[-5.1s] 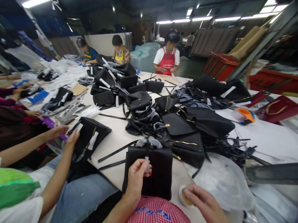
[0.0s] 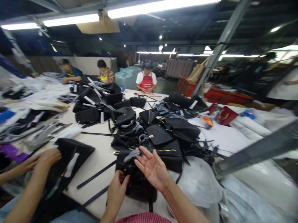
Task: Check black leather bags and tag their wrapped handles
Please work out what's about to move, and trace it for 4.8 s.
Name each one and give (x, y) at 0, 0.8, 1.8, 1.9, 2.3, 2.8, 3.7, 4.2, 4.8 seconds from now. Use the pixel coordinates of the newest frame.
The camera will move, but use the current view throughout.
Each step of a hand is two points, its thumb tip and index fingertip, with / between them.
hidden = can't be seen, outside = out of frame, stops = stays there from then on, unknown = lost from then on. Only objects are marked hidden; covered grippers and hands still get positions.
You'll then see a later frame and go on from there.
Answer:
black leather backpack with wrapped handle: (137, 175) (139, 168) stops
small translucent plastic wrap: hidden hidden hidden hidden (188, 177) (178, 170) (138, 202) (129, 182) (125, 176)
left hand: (127, 175)/(125, 177) (130, 169)/(130, 167) (131, 167)/(133, 164) (131, 168)/(133, 165) (131, 167)/(132, 165) (131, 166)/(130, 166) (130, 168)/(129, 169) (124, 174)/(122, 175) (125, 174)/(123, 174)
right hand: (153, 148)/(141, 147) (170, 179)/(164, 185) (192, 179)/(195, 181) (193, 180)/(195, 184) (189, 177)/(194, 185) (179, 170)/(184, 177) (141, 203)/(145, 201) (130, 183)/(132, 183) (126, 178)/(127, 181)

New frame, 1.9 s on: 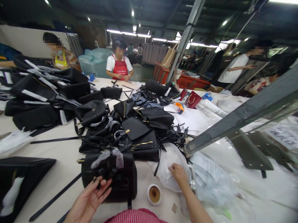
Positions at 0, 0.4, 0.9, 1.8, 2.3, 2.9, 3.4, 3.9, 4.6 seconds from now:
small translucent plastic wrap: hidden (164, 173) (154, 167) outside (96, 204) (92, 195) (91, 198) (93, 197) (93, 195)
left hand: (100, 183)/(101, 179) (100, 181)/(99, 180) (99, 181)/(97, 182) (98, 183)/(96, 185) (90, 194)/(88, 196) (91, 195)/(90, 192) (92, 196)/(89, 198) (93, 197)/(92, 196) (93, 189)/(88, 196)
right hand: (169, 167)/(171, 170) (165, 173)/(170, 180) (155, 168)/(160, 173) outside (98, 204)/(100, 204) (93, 198)/(95, 201) (93, 197)/(95, 202) (93, 194)/(95, 202) (93, 191)/(95, 199)

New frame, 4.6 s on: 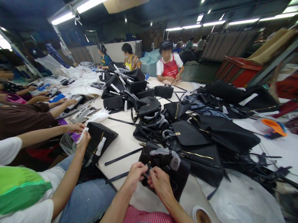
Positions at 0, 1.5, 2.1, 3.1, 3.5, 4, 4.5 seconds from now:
small translucent plastic wrap: (148, 172) (150, 166) (150, 164) (148, 162) (148, 163) (149, 164) (150, 166)
left hand: (148, 167)/(144, 170) (151, 164)/(147, 163) (151, 160)/(147, 161) (151, 161)/(148, 161) (148, 159)/(149, 161) (151, 159)/(148, 161) (153, 161)/(151, 168)
right hand: (149, 169)/(149, 176) (152, 164)/(150, 168) (151, 161)/(150, 163) (150, 157)/(149, 160) (151, 158)/(150, 161) (152, 160)/(150, 163) (152, 159)/(152, 164)

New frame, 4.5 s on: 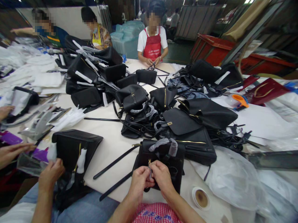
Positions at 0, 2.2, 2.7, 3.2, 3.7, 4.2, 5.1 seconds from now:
left hand: (152, 168)/(152, 175) (152, 173)/(153, 170) (156, 173)/(154, 172) (152, 174)/(151, 178) (149, 175)/(151, 177) (147, 176)/(145, 173) (150, 176)/(150, 176)
right hand: (151, 164)/(151, 170) outside outside (193, 210)/(199, 218) (152, 173)/(155, 178) (153, 171)/(155, 177) (152, 174)/(155, 183)

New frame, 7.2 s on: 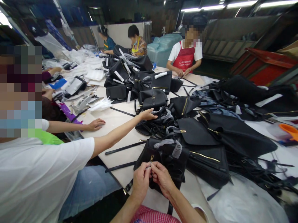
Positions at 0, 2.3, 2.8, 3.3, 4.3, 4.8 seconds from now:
black leather backpack with wrapped handle: (162, 166) (161, 150) (134, 94) stops
black leather backpack with gold zipper: (208, 165) (208, 165) (208, 165) (208, 165) (189, 169) (178, 171)
small translucent plastic wrap: (150, 167) (155, 161) hidden hidden hidden hidden
left hand: (149, 168)/(153, 167) (127, 125)/(127, 124) (146, 96)/(145, 95) (171, 159)/(174, 161) unknown

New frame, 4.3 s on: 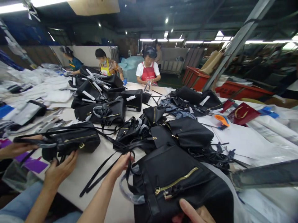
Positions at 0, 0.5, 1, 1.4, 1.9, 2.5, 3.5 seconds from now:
black leather backpack with gold zipper: (165, 174) (156, 185) (141, 187) (140, 206) (141, 210) (142, 203) (145, 194)

